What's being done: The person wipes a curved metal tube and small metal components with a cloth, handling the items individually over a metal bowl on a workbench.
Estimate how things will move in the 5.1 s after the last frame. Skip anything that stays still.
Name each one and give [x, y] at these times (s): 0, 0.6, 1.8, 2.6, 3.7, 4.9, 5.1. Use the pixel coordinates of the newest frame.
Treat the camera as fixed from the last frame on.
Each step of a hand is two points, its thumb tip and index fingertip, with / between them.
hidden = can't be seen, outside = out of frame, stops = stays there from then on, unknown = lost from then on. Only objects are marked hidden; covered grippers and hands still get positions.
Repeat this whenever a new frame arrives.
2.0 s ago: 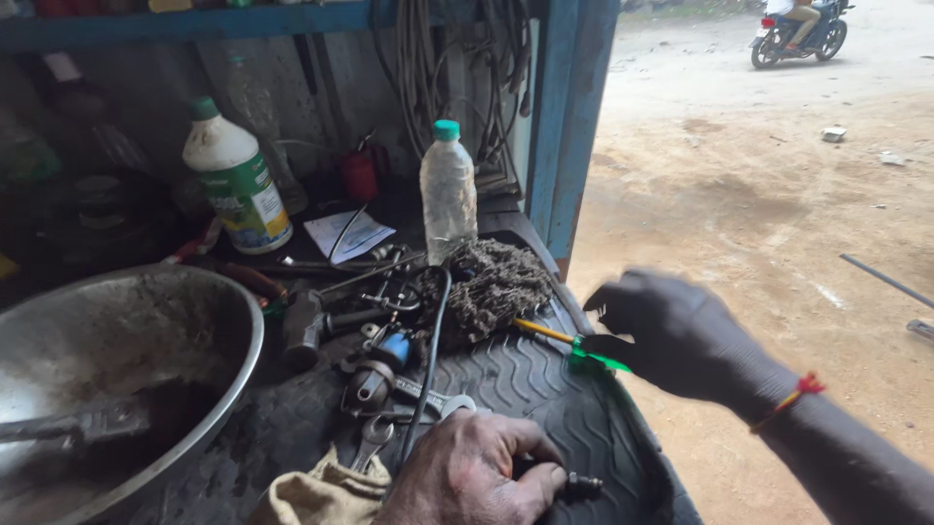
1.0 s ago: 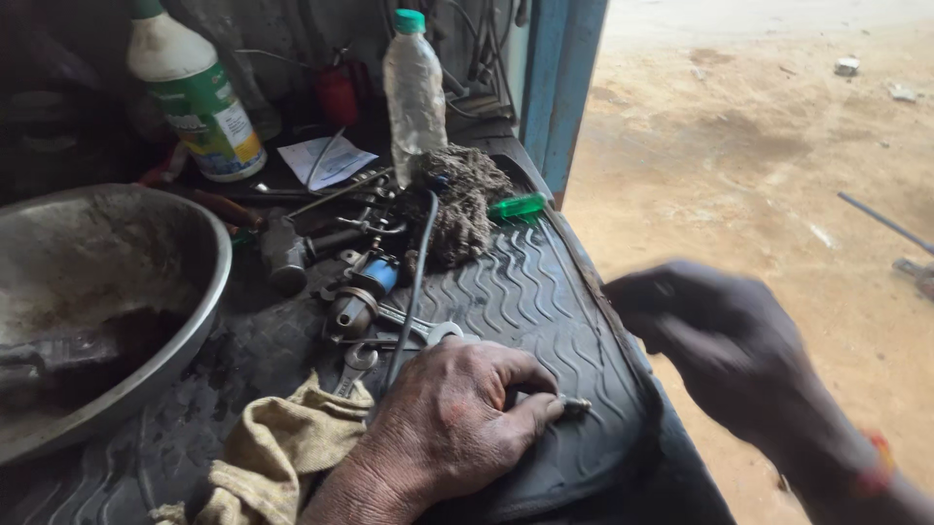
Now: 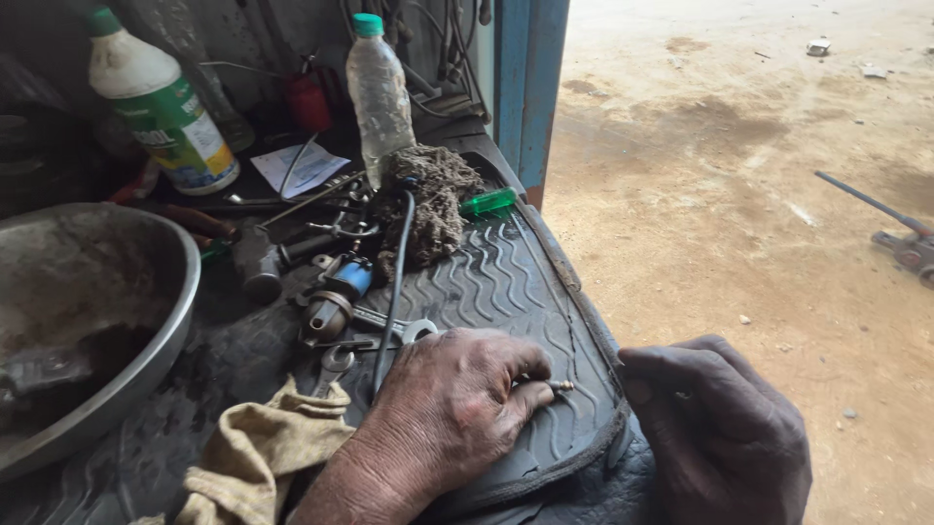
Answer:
curved metal tube: [390, 324] [387, 318] [367, 318] [361, 312] [366, 323] [361, 310] [359, 307]
piece of dark brown sandpaper: [642, 373] [669, 357] [536, 351] [581, 327] [538, 348] [508, 343] [503, 346]
left hand: [557, 388]/[548, 381] [554, 388]/[532, 381] [530, 372]/[522, 359] [528, 369]/[519, 364] [524, 358]/[516, 347] [503, 367]/[494, 363] [502, 364]/[496, 349]
right hand: [630, 385]/[633, 359] [650, 380]/[646, 339] [541, 343]/[557, 336] [588, 339]/[583, 335] [527, 340]/[549, 323] [533, 344]/[538, 331] [528, 351]/[534, 342]

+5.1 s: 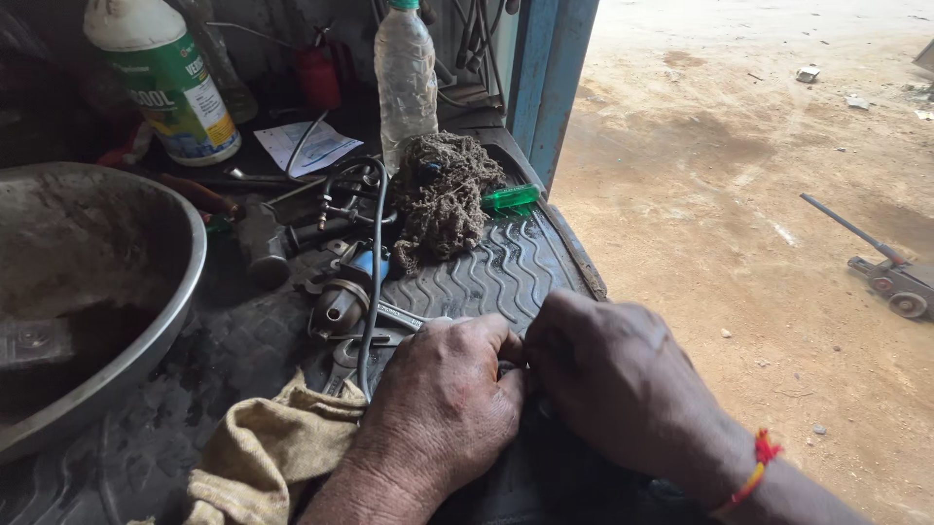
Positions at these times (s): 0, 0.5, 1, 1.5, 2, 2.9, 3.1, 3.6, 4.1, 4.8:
piece of dark brown sandpaper: [521, 354] [515, 346] [525, 360] [532, 372] [609, 315] [586, 306] [562, 331] [543, 360] [537, 371] [533, 362]
left hand: [524, 374]/[514, 357] [520, 363]/[506, 357] [521, 377]/[504, 370] [526, 375]/[512, 362] [530, 382]/[508, 381] [540, 395]/[520, 382] [544, 394]/[523, 376] [541, 390]/[521, 379] [531, 394]/[520, 373] [524, 382]/[515, 375]
right hand: [548, 361]/[554, 352] [531, 348]/[544, 335] [541, 363]/[550, 347] [524, 360]/[537, 356] [608, 316]/[600, 307] [593, 319]/[583, 308] [573, 328]/[567, 325] [553, 356]/[559, 347] [538, 364]/[552, 355] [548, 362]/[564, 350]

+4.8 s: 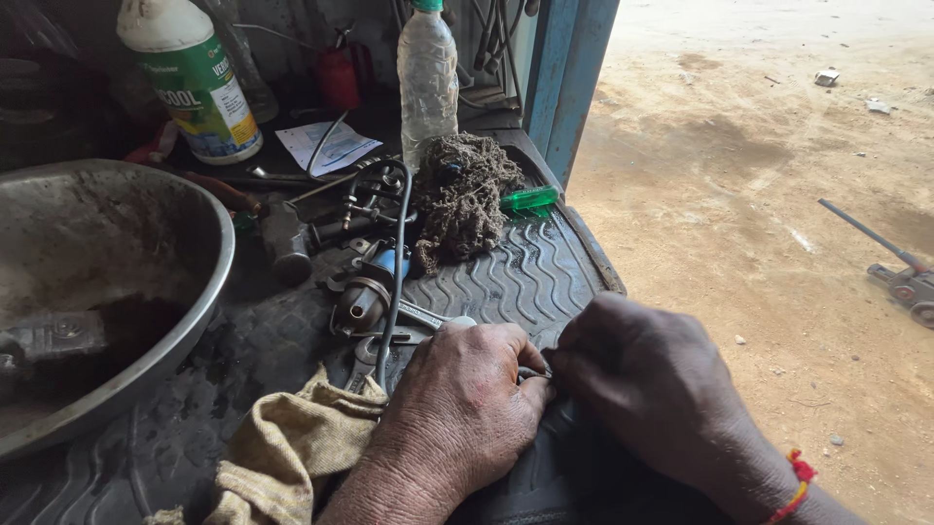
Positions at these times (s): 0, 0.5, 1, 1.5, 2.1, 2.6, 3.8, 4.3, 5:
piece of dark brown sandpaper: [552, 362] [557, 367] [554, 369] [553, 371] [550, 366] [569, 345] [559, 345] [581, 321] [545, 358]
right hand: [567, 361]/[583, 350] [552, 360]/[573, 352] [552, 359]/[575, 354] [549, 362]/[567, 354] [565, 361]/[580, 352] [560, 342]/[583, 336] [563, 335]/[578, 330] [585, 320]/[600, 324] [554, 344]/[573, 339]

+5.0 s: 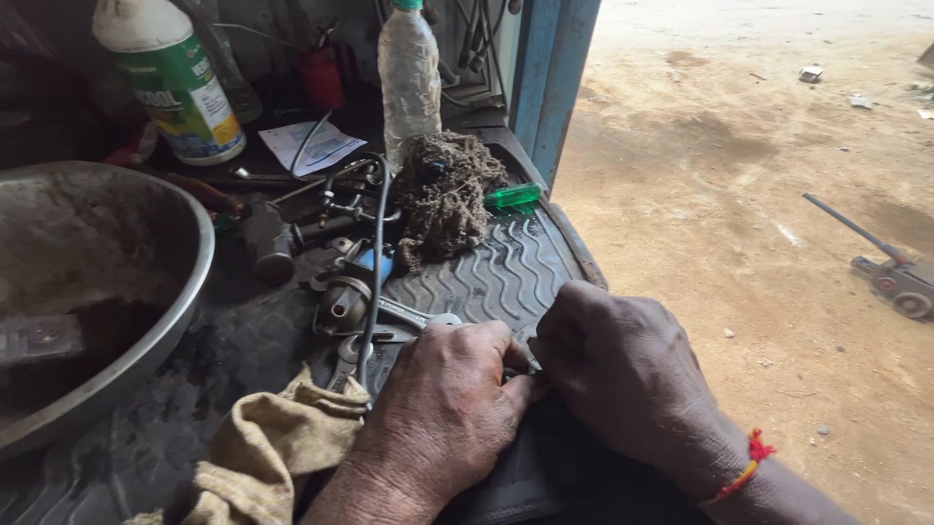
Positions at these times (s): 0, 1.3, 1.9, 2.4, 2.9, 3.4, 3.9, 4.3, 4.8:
curved metal tube: [374, 306] [379, 275] stops
piece of dark brown sandpaper: [531, 354] [513, 290] [517, 308] [520, 349] [523, 326] [504, 320] [516, 319] [518, 328] [485, 309]
left hand: [533, 386]/[515, 371] [504, 290]/[515, 296] [496, 293]/[502, 280] [513, 318]/[519, 316] [493, 290]/[518, 289] [492, 294]/[496, 280] [506, 344]/[515, 268] [504, 319]/[519, 300] [457, 317]/[471, 261]
right hand: [540, 340]/[558, 335] [514, 320]/[505, 256] [544, 301]/[529, 267] [542, 294]/[527, 265] [548, 304]/[535, 291] [512, 343]/[517, 314] [563, 317]/[548, 286] [524, 342]/[532, 321] [538, 334]/[514, 311]

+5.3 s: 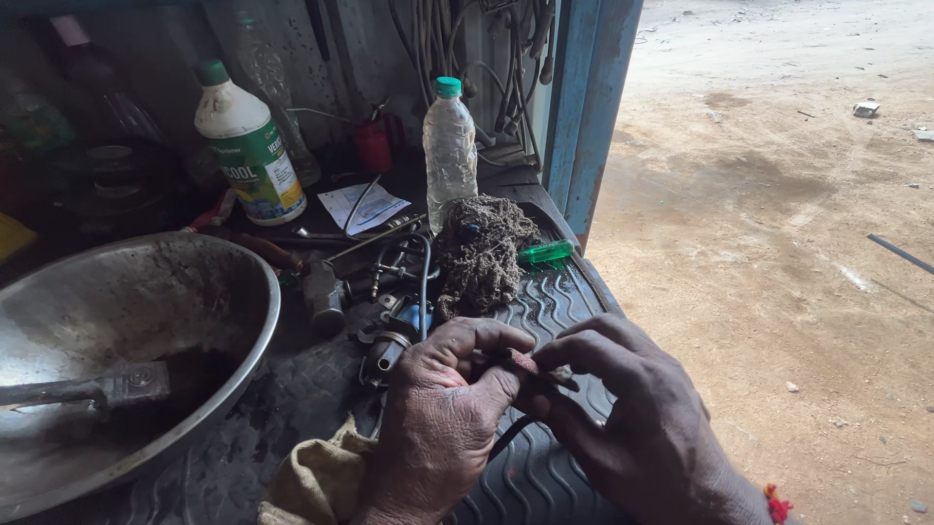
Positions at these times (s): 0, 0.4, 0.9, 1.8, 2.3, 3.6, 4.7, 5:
piece of dark brown sandpaper: [534, 373] [531, 380] [542, 392] [529, 408] [536, 397] [530, 369] [518, 367] [526, 373]
left hand: [525, 362]/[530, 351] [537, 373]/[545, 353] [528, 379]/[547, 362] [520, 342]/[511, 335] [524, 355]/[520, 345] [524, 388]/[504, 290] [490, 348]/[470, 281] [513, 367]/[486, 272]
right hand: [535, 404]/[543, 370] [533, 400]/[548, 379] [564, 377]/[555, 354] [553, 386]/[543, 357] [582, 377]/[560, 366] [535, 386]/[550, 373] [546, 378]/[560, 340] [558, 379]/[554, 351]

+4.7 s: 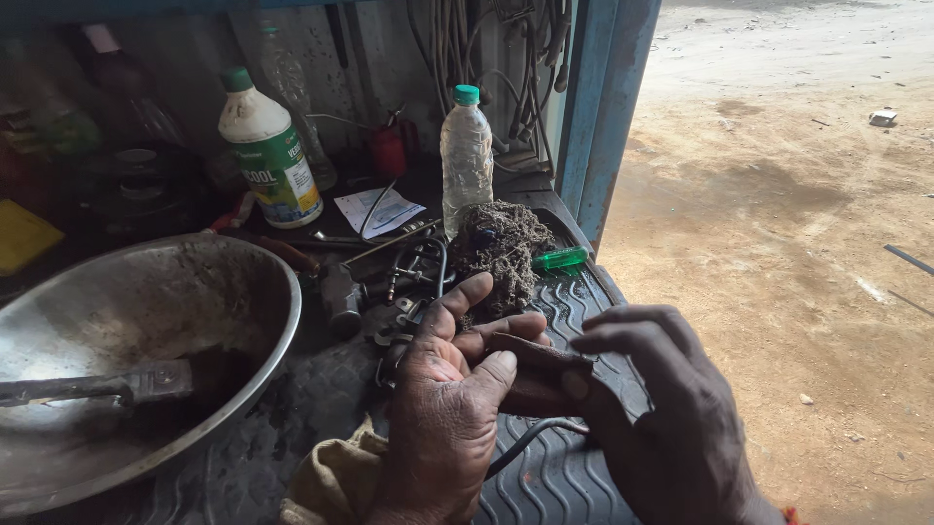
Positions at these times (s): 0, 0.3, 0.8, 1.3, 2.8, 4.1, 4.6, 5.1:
curved metal tube: [439, 293] [439, 293] [439, 293] [439, 293] [439, 293] [439, 293] [437, 375] [427, 393]
piece of dark brown sandpaper: [537, 370] [544, 377] [567, 370] [558, 361] [561, 379] [570, 373] [612, 392] [585, 404]
left hand: [510, 352]/[489, 285] [532, 370]/[506, 276] [559, 382]/[535, 315] [552, 384]/[552, 327] [568, 387]/[559, 372] [557, 355]/[565, 354] [579, 433]/[569, 421] [587, 426]/[582, 421]
right hand: [565, 383]/[579, 345] [576, 383]/[571, 356] [597, 367]/[600, 349] [586, 388]/[568, 347] [580, 372]/[576, 372] [561, 399]/[571, 377] [625, 406]/[627, 406] [574, 404]/[590, 404]

